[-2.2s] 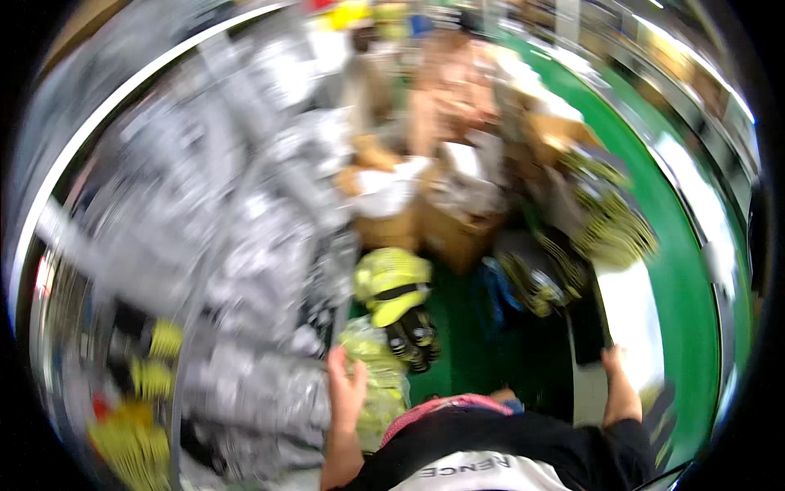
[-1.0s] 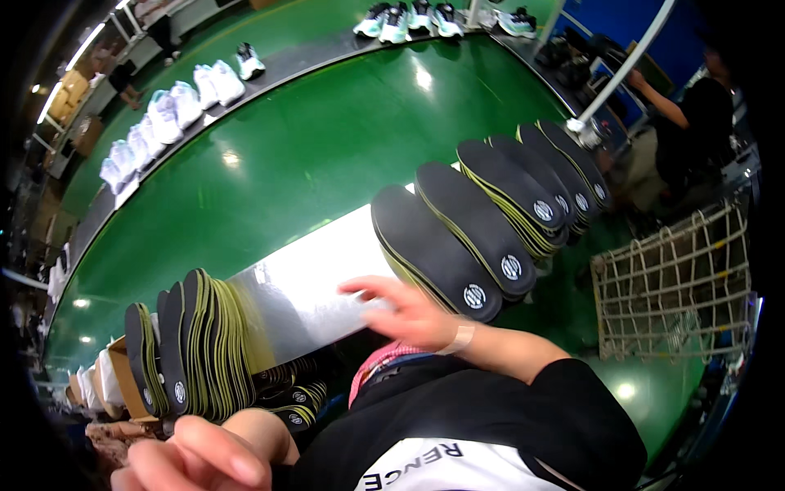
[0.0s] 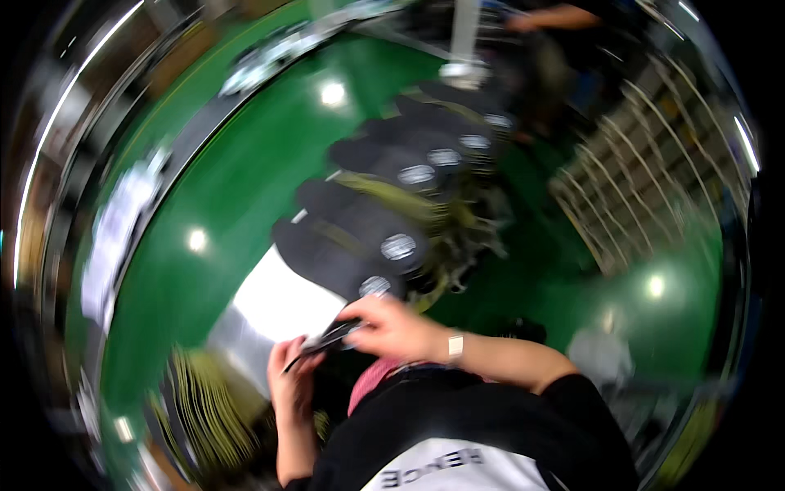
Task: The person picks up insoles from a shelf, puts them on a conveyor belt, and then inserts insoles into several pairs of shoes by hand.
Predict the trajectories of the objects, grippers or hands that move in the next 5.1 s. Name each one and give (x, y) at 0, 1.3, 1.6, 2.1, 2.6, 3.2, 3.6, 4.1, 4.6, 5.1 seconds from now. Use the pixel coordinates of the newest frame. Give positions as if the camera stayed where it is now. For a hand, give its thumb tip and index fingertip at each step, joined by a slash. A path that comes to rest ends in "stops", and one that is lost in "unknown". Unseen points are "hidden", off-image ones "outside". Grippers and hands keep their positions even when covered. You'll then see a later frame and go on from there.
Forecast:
yellow plastic bag: hidden hidden (681, 456) (681, 456) (681, 456) (681, 437) (688, 443) hidden hidden (679, 455)
left hand: (296, 344)/(299, 338) (547, 294)/(543, 286) (594, 305)/(590, 294) (564, 318)/(567, 312) (548, 329)/(555, 325) (711, 391)/(706, 388) unknown

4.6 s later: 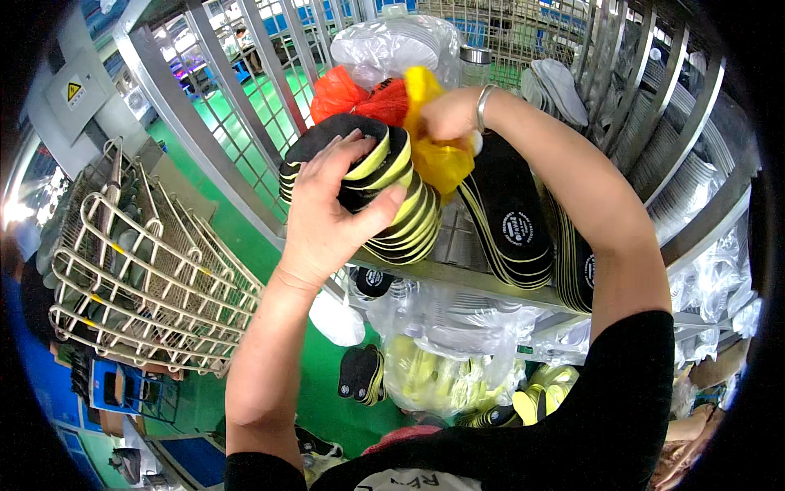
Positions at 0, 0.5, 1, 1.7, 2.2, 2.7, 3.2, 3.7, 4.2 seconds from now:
small white and green drink carton: hidden hidden hidden hidden hidden (490, 115) (518, 139) (623, 98) (309, 177)
yellow plastic bag: (439, 137) (442, 154) hidden hidden hidden (495, 127) (493, 152) (516, 232) (487, 146)
stack of black and yellow insoles: (365, 184) (351, 189) (341, 189) (346, 193) (353, 194) (353, 191) (359, 185) stops
left hand: (395, 196)/(368, 147) (393, 212)/(365, 156) (421, 168)/(381, 129) (437, 161)/(395, 128) (446, 154)/(407, 126) (434, 146)/(398, 120) (464, 151)/(445, 105) (612, 169)/(569, 24) (362, 204)/(362, 142)
right hand: (438, 140)/(432, 137) (421, 155)/(409, 142) unknown

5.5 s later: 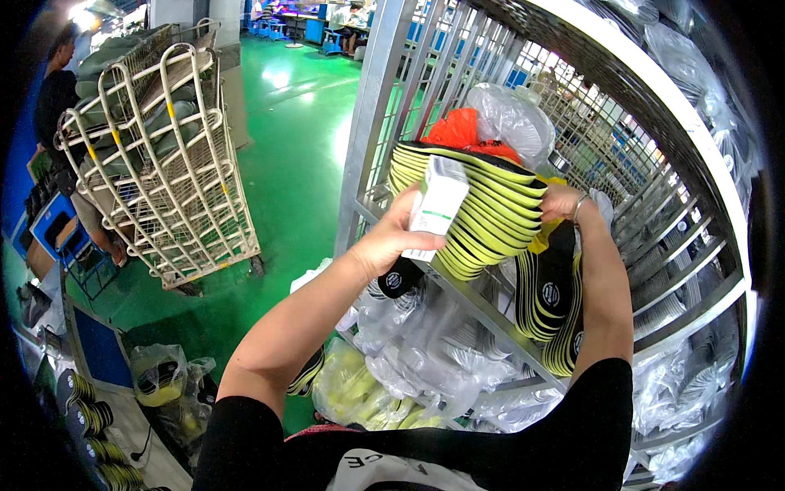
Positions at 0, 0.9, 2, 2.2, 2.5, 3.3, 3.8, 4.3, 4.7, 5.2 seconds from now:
small white and green drink carton: (435, 206) (182, 472) hidden hidden hidden hidden hidden hidden hidden hidden
white drinking straw: hidden (210, 471) outside outside outside outside outside hidden hidden hidden
left hand: (440, 243)/(442, 202) (209, 468)/(196, 438) unknown
right hand: (536, 212)/(528, 206) (207, 486)/(217, 478) outside outside outside outside outside outside unknown

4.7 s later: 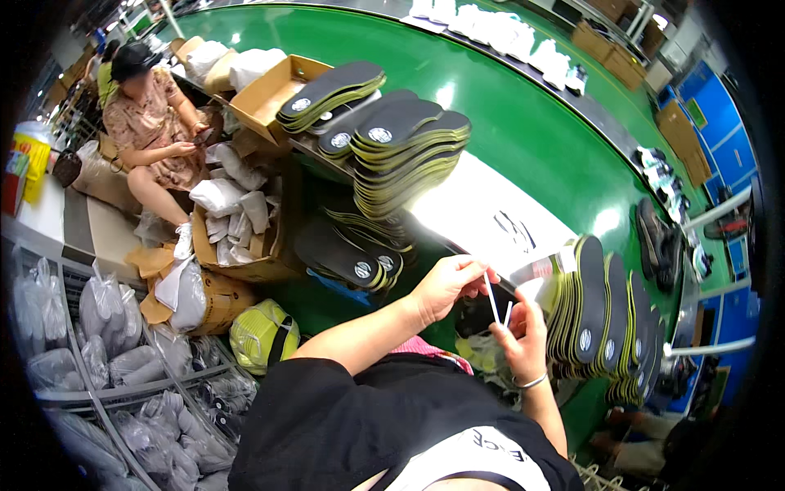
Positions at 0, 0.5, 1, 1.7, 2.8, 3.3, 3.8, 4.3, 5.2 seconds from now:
small white and green drink carton: (542, 269) (542, 269) (542, 269) (549, 262) (542, 391) (546, 410) outside outside outside
white drinking straw: (494, 301) (522, 295) (476, 345) (538, 407) (573, 426) (573, 456) hidden hidden hidden
clear straw wrapper: (488, 282) (308, 61) hidden hidden hidden hidden hidden hidden hidden
left hand: (485, 262)/(494, 278) (328, 92)/(322, 69) (305, 33)/(293, 26) (551, 277)/(551, 251) (527, 404)/(559, 382) (530, 419)/(565, 399) outside outside outside
right hand: (492, 329)/(517, 292) (528, 303)/(524, 291) (482, 338)/(472, 338) (534, 401)/(534, 399) (558, 426)/(575, 420) (577, 450)/(589, 446) outside unknown

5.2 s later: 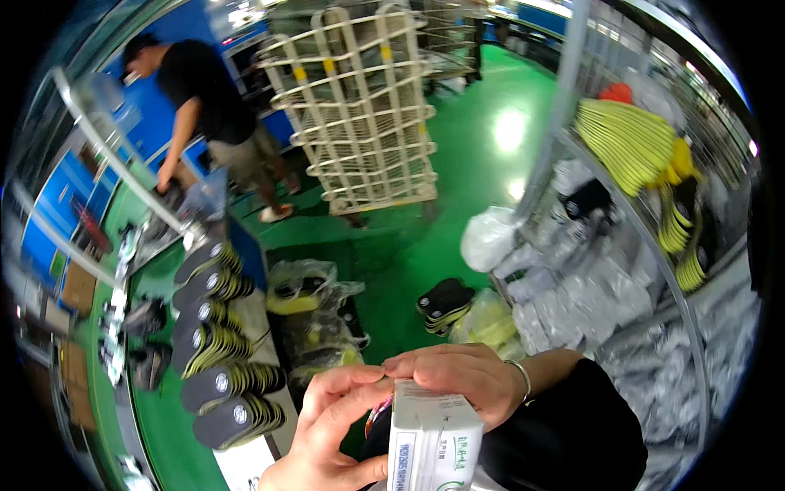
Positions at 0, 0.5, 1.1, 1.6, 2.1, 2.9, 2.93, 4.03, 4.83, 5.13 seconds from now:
small white and green drink carton: (434, 442) (440, 391) (444, 329) (542, 297) (548, 260) (563, 330) (561, 332) (568, 313) (572, 120) (571, 114)
left hand: (412, 471)/(384, 384) (414, 411)/(393, 337) (436, 350)/(398, 290) (516, 306)/(506, 245) (480, 297)/(471, 230) (386, 308)/(389, 291) (387, 309)/(390, 292) (396, 323)/(397, 309) (378, 345)/(377, 332) (378, 343)/(377, 330)
right hand: (429, 440)/(414, 365) (431, 401)/(405, 332) (450, 345)/(423, 260) (536, 320)/(546, 241) (537, 284)/(560, 204) (555, 326)/(587, 273) (553, 330)/(586, 273) (560, 338)/(580, 265) (566, 129)/(578, 119) (566, 122)/(576, 116)

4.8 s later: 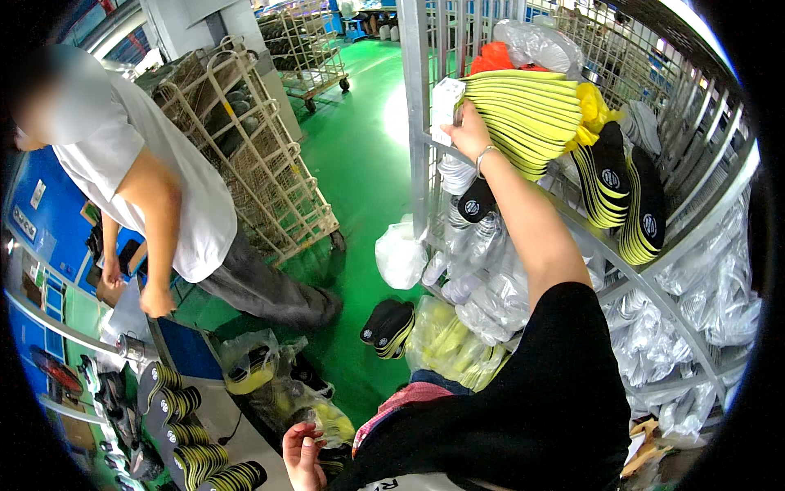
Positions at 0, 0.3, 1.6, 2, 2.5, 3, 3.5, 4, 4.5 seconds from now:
left hand: (308, 439)/(304, 425) (307, 437)/(303, 423) (357, 439)/(358, 438) outside outside outside unknown
right hand: (441, 125)/(455, 106) (443, 113)/(453, 101) (419, 341)/(411, 338) (343, 406)/(331, 404) outside outside unknown

